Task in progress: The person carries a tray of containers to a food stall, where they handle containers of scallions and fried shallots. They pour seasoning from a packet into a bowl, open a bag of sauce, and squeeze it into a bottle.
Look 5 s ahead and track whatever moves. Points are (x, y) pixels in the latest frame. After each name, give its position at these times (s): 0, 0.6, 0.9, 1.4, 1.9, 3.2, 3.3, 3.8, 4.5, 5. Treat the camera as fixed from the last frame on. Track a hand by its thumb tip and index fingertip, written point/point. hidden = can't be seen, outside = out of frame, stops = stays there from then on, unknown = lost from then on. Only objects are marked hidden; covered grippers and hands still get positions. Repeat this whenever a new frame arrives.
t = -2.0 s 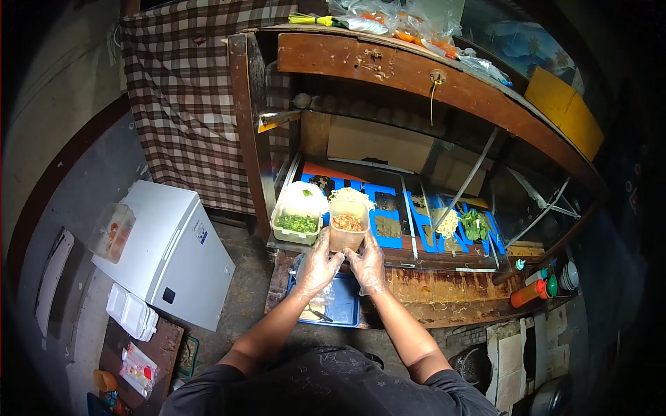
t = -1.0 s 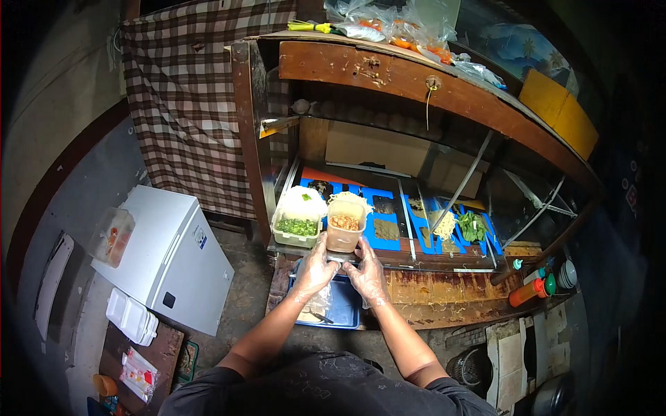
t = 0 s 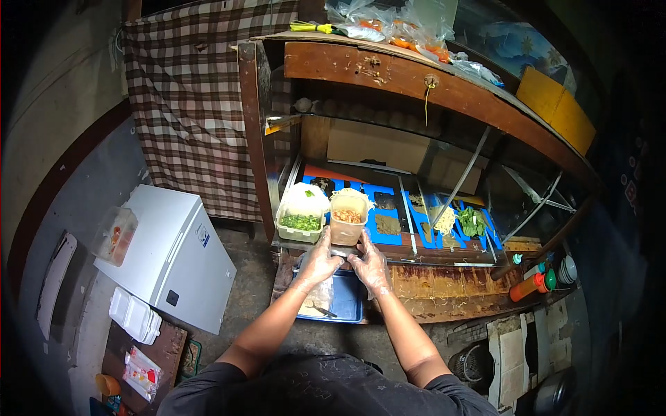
left hand: (338, 258)/(323, 227) (334, 254)/(324, 225) (336, 244)/(325, 222) (338, 243)/(326, 222) (336, 253)/(332, 232) (295, 294)/(290, 279) (296, 296)/(291, 282) (293, 299)/(291, 290) (293, 298)/(290, 297) (293, 299)/(293, 289)
right hand: (351, 258)/(366, 231) (352, 254)/(366, 230) (356, 238)/(366, 223) (355, 238)/(363, 224) (356, 247)/(366, 231) (337, 298)/(339, 288) (335, 299)/(338, 287) (329, 297)/(335, 298) (328, 300)/(332, 297) (329, 304)/(334, 292)

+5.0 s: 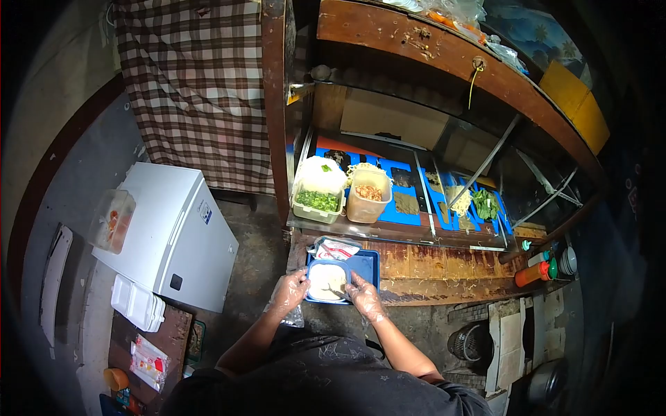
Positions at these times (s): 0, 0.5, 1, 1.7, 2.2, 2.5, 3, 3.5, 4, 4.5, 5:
blue seasoning bowl with spoon: (328, 281) (329, 282) (339, 283) (356, 286) (372, 284) (384, 281) (392, 278) (387, 278) (396, 270) (413, 248) (416, 236)
left hand: (309, 282)/(308, 271) (310, 282)/(309, 272) (319, 284)/(318, 273) (336, 289)/(334, 276) (353, 286)/(349, 271) (364, 282)/(360, 267) (371, 281)/(369, 264) (365, 280)/(362, 263) (375, 270)/(371, 253) (392, 250)/(389, 232) (397, 242)/(391, 222)
right hand: (346, 286)/(350, 273) (347, 284)/(351, 274) (357, 287)/(361, 274) (376, 289)/(378, 277) (393, 290)/(394, 277) (404, 285)/(406, 272) (413, 283)/(415, 270) (409, 281)/(409, 268) (420, 277)/(417, 264) (435, 257)/(433, 242) (436, 241)/(433, 233)

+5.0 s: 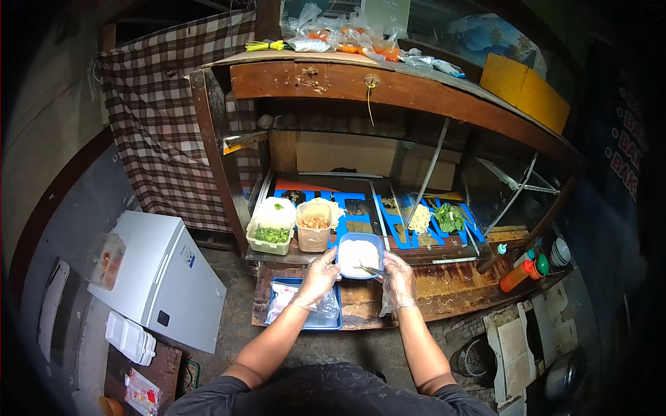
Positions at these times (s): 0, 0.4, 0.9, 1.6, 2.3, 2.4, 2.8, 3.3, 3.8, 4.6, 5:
blue seasoning bowl with spoon: (360, 256) (357, 248) (358, 243) (356, 236) stops
left hand: (341, 264)/(337, 246) (340, 259)/(332, 241) (344, 257)/(332, 236) (346, 253)/(334, 235) (348, 255)/(330, 234) (347, 257)/(329, 234) (347, 255)/(331, 235) (338, 267)/(329, 245) (311, 284)/(311, 267) (263, 306)/(264, 294) (266, 308)/(267, 296)
right hand: (385, 260)/(383, 252) (385, 248)/(377, 245) (383, 239)/(377, 238) (382, 236)/(379, 232) (380, 240)/(376, 234) (380, 240)/(375, 234) (383, 240)/(376, 235) (384, 253)/(383, 247) (365, 280)/(368, 269) (311, 307)/(313, 297) (301, 310)/(304, 299)

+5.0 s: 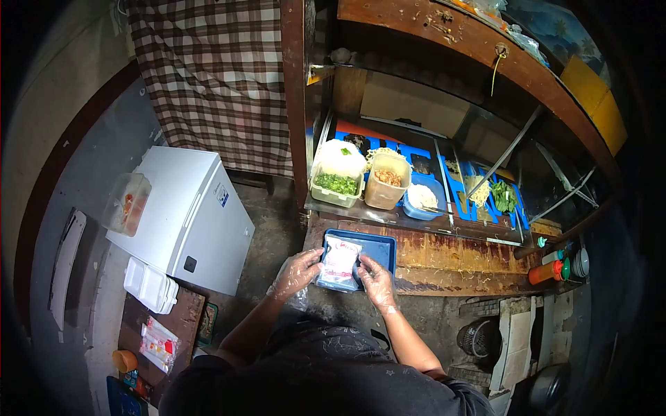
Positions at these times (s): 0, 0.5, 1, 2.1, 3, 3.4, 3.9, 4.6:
red and white seasoning packet: (339, 262) (340, 262) (341, 263) (355, 261) (355, 263) (354, 266) (359, 267) (427, 252)
left hand: (321, 265)/(321, 251) (321, 270)/(326, 259) (325, 270)/(330, 260) (338, 254)/(341, 253) (335, 258)/(334, 253) (334, 258)/(334, 254) (338, 254)/(336, 251) (411, 242)/(410, 243)
right hand: (358, 271)/(361, 259) (353, 276)/(356, 265) (352, 276)/(353, 266) (373, 263)/(375, 259) (360, 274)/(361, 261) (354, 279)/(360, 260) (355, 271)/(360, 261) (419, 276)/(436, 258)

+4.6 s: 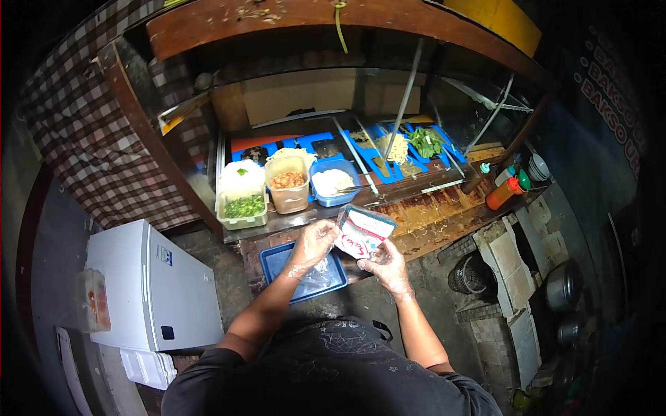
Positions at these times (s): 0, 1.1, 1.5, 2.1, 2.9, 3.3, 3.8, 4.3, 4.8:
red and white seasoning packet: (361, 233) (398, 158) (394, 157) (388, 160) (386, 158) (385, 158) (384, 154) stops
left hand: (337, 233)/(337, 233) (373, 156)/(374, 153) (371, 150)/(371, 150) (369, 157)/(366, 157) (368, 156)/(366, 156) (364, 156)/(364, 157) (364, 152)/(365, 152) (367, 153)/(364, 146) (371, 149)/(366, 139)
right hand: (360, 262)/(371, 237) (394, 184)/(405, 176) (391, 180)/(401, 171) (394, 176)/(395, 174) (393, 172)/(398, 168) (393, 173)/(397, 170) (398, 170)/(400, 171) (394, 175)/(400, 168) (394, 180)/(403, 173)

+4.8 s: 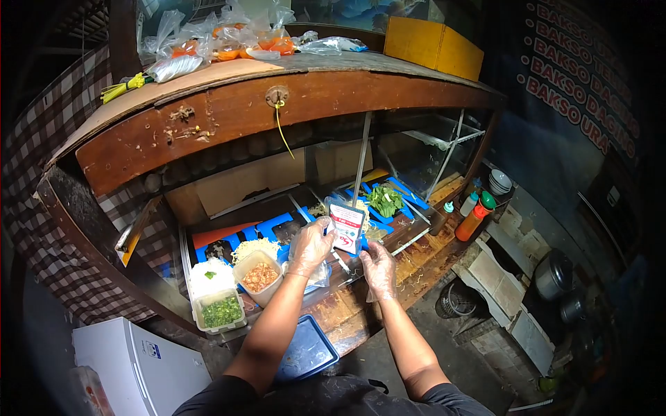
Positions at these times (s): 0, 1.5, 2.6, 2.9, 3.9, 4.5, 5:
blue plastic tray: (299, 350) (296, 350) (293, 348) (294, 348) (289, 370) outside outside
left hand: (334, 232)/(326, 221) (281, 356)/(261, 343) (269, 372)/(258, 351) (270, 371)/(259, 353) (276, 399)/(249, 393) outside unknown
right hand: (362, 253)/(370, 243) (330, 341)/(328, 320) (323, 345)/(316, 324) (322, 346)/(314, 328) (319, 364)/(309, 339) outside outside

